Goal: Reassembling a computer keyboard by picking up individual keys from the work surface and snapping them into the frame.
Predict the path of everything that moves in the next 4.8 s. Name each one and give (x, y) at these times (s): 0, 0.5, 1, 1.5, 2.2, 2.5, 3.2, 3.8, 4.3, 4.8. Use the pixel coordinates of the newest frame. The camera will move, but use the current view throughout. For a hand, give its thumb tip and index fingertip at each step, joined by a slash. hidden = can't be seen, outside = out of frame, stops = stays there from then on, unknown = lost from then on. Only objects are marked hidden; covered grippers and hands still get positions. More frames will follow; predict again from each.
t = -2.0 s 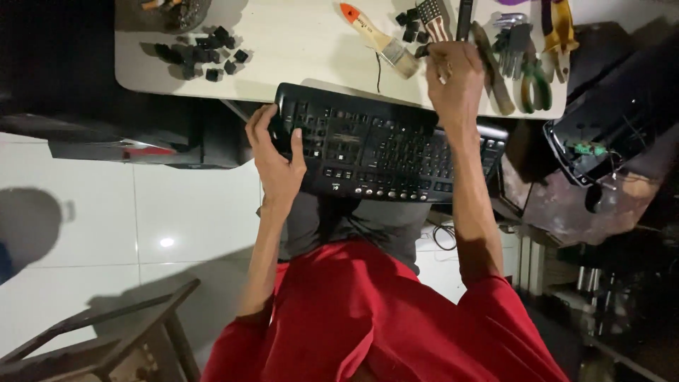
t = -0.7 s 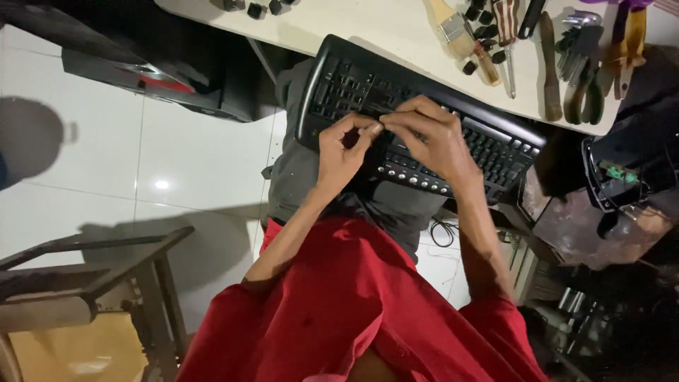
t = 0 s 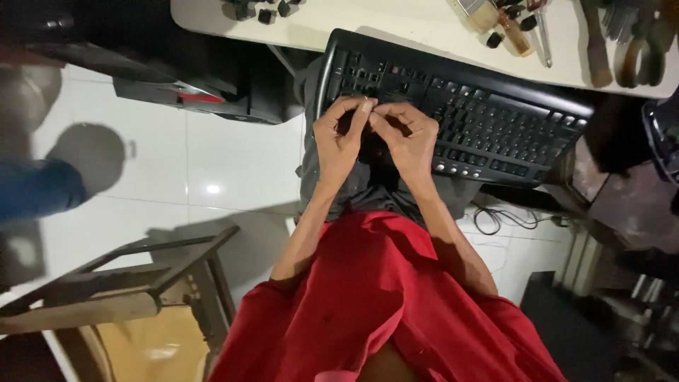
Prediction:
black computer keyboard: (448, 111) (448, 111) (452, 122) (453, 123) (453, 119) (455, 121) (457, 121) (454, 122) (451, 123) (448, 128)
thin metal key stabilizer wire: (372, 102) (365, 86) (373, 81) (364, 75) (362, 73) (361, 73) (358, 73) (361, 78) (365, 77) (369, 75)
left hand: (369, 103)/(376, 104) (356, 89)/(361, 85) (360, 80)/(371, 70) (350, 80)/(354, 74) (350, 80)/(357, 80) (350, 80)/(353, 78) (356, 76)/(352, 70) (358, 75)/(356, 76) (349, 73)/(356, 77) (360, 72)/(360, 77)
right hand: (369, 113)/(373, 110) (391, 110)/(394, 101) (459, 115)/(461, 113) (494, 113)/(491, 116) (444, 76)/(455, 60) (444, 78)/(457, 64) (444, 80)/(456, 65) (445, 81)/(457, 66) (447, 83)/(459, 67) (448, 83)/(463, 67)

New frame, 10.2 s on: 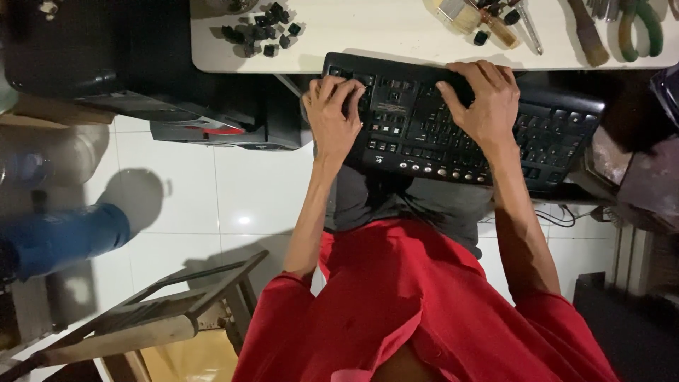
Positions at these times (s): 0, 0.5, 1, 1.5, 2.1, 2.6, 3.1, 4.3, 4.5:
black computer keyboard: (457, 120) (457, 121) (456, 120) (456, 118) (453, 115) (443, 114) stops
thin metal key stabilizer wire: (366, 87) (367, 87) (371, 93) (370, 91) (352, 112) (378, 130) (393, 123) (369, 118) (362, 113)
left hand: (356, 86)/(361, 88) (357, 87)/(363, 88) (364, 93)/(365, 96) (363, 92)/(364, 93) (346, 119)/(346, 111) (378, 130)/(378, 134) (385, 126)/(393, 126) (361, 114)/(366, 119) (353, 108)/(357, 115)
right hand: (440, 80)/(450, 67) (442, 80)/(450, 66) (441, 81)/(450, 67) (441, 80)/(450, 66) (439, 78)/(449, 62) (386, 134)/(384, 124) (396, 125)/(395, 118) (376, 117)/(374, 114) (370, 110)/(368, 108)

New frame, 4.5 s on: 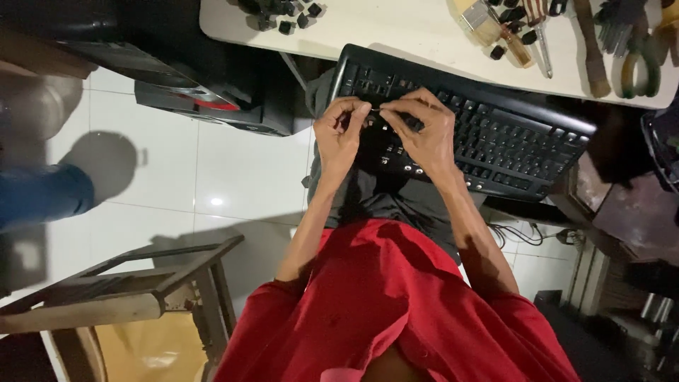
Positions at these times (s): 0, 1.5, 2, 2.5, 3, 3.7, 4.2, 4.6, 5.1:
thin metal key stabilizer wire: (376, 109) (378, 82) (380, 84) hidden hidden hidden hidden hidden hidden
left hand: (367, 103)/(369, 110) (347, 86)/(335, 66) stops
right hand: (384, 107)/(383, 105) (384, 84)/(386, 83) (385, 86)/(386, 81) (381, 82)/(385, 81) (382, 76)/(388, 83) (378, 81)/(381, 80) (381, 82)/(385, 86) (376, 82)/(379, 81) (383, 79)/(382, 83)

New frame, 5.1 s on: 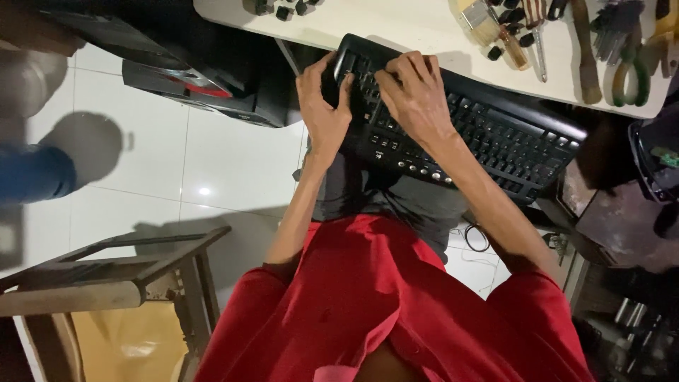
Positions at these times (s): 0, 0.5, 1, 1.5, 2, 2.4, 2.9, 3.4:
left hand: (348, 77)/(335, 56) (347, 78)/(335, 57) (346, 78)/(334, 57) (346, 78)/(345, 71) (355, 82)/(358, 75) (346, 87)/(340, 68) stops

